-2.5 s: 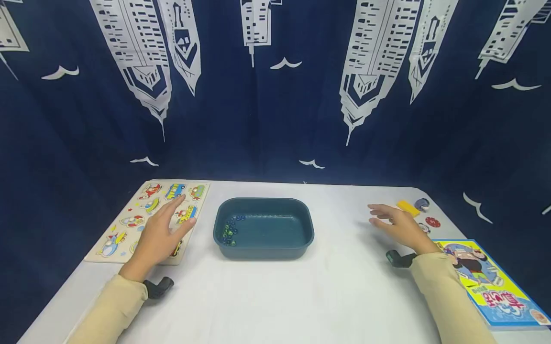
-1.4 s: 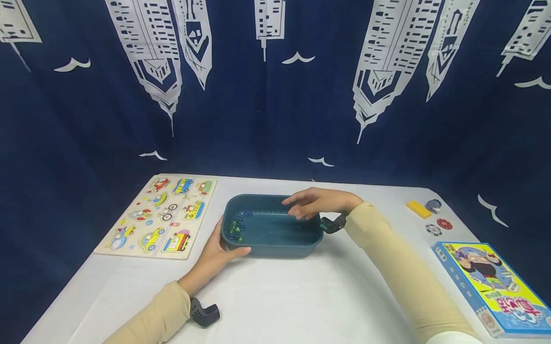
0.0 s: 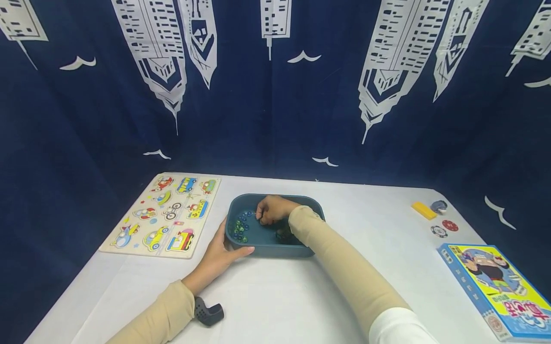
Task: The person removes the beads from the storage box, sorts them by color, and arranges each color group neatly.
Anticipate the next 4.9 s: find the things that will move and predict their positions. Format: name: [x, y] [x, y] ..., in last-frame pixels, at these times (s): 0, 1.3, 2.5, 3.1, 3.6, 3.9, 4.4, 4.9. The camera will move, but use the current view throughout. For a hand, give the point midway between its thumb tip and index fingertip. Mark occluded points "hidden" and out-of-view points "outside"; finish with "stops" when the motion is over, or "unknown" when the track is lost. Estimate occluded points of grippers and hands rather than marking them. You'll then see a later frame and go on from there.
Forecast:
blue glass bead: [260, 219] [326, 194] [333, 220] stops
right hand: [267, 222] [330, 197] [340, 219] [329, 192] [280, 202] [266, 206] [257, 216] [269, 223]

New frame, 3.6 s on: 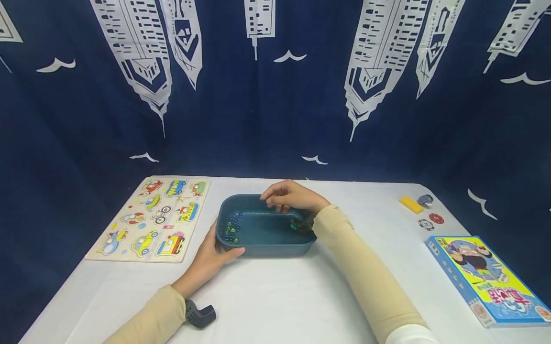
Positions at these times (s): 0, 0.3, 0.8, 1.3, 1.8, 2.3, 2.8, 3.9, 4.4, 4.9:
blue glass bead: hidden hidden hidden [253, 222] [268, 208] [314, 197] [329, 211] [329, 219] stops
right hand: [270, 201] [257, 206] [248, 217] [260, 223] [273, 211] [319, 199] [335, 214] [336, 220] [335, 204] [296, 201]

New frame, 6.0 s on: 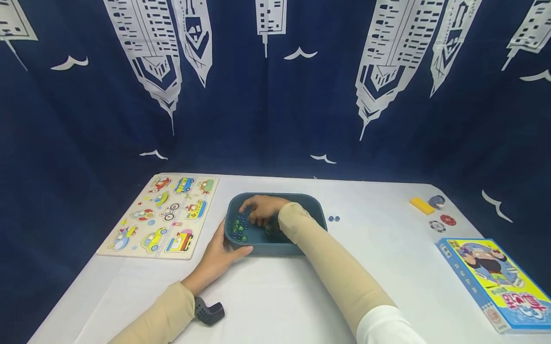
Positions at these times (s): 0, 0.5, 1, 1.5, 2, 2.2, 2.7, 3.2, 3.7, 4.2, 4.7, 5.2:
blue glass bead: hidden [253, 221] [259, 213] [297, 201] [335, 198] [342, 203] [344, 217] stops
right hand: [250, 216] [261, 224] [266, 216] [303, 203] [341, 200] [347, 206] [352, 219] [350, 220] [351, 213] [332, 195] [277, 208] [255, 215]

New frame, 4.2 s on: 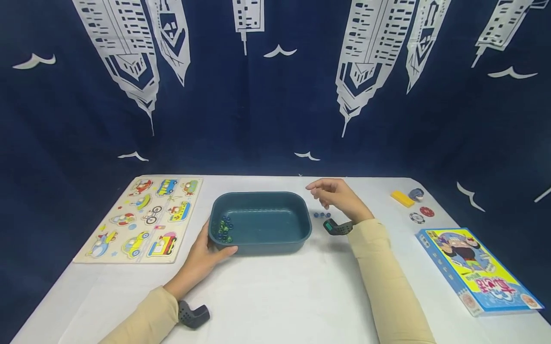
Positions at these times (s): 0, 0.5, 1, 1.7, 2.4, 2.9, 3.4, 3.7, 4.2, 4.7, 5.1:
blue glass bead: hidden hidden hidden [234, 220] [262, 203] [314, 190] [334, 206] [334, 211] stops
right hand: [315, 191] [260, 207] [240, 214] [242, 222] [269, 206] [319, 191] [341, 208] [342, 214] [341, 214] [330, 192] [286, 190]

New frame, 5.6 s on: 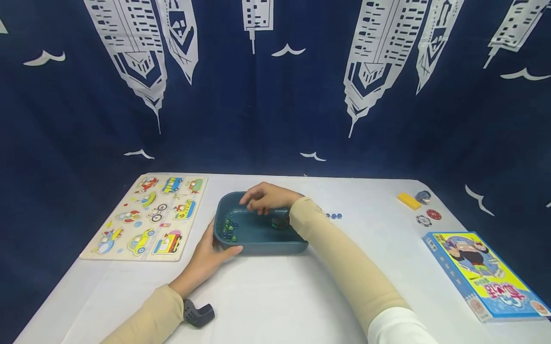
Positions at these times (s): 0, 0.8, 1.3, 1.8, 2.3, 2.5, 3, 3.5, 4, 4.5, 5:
blue glass bead: hidden [240, 216] [256, 208] [298, 191] [339, 198] [344, 208] [346, 214] stops
right hand: [251, 206] [245, 219] [263, 212] [303, 193] [345, 200] [352, 209] [353, 216] [353, 217] [352, 202] [307, 192] [259, 209]

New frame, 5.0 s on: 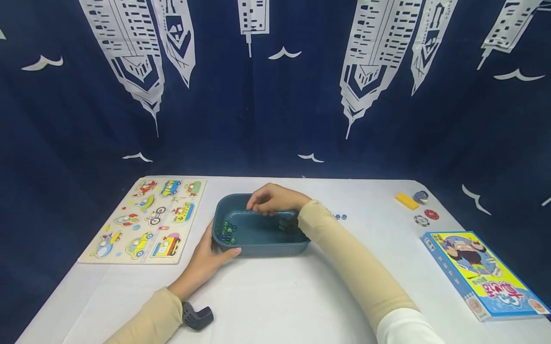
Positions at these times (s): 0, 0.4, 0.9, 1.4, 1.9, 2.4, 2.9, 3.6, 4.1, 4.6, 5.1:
blue glass bead: hidden hidden [237, 228] [252, 214] [310, 185] [351, 199] [350, 214] stops
right hand: [257, 210] [243, 224] [246, 230] [259, 215] [316, 187] [358, 201] [359, 215] stops

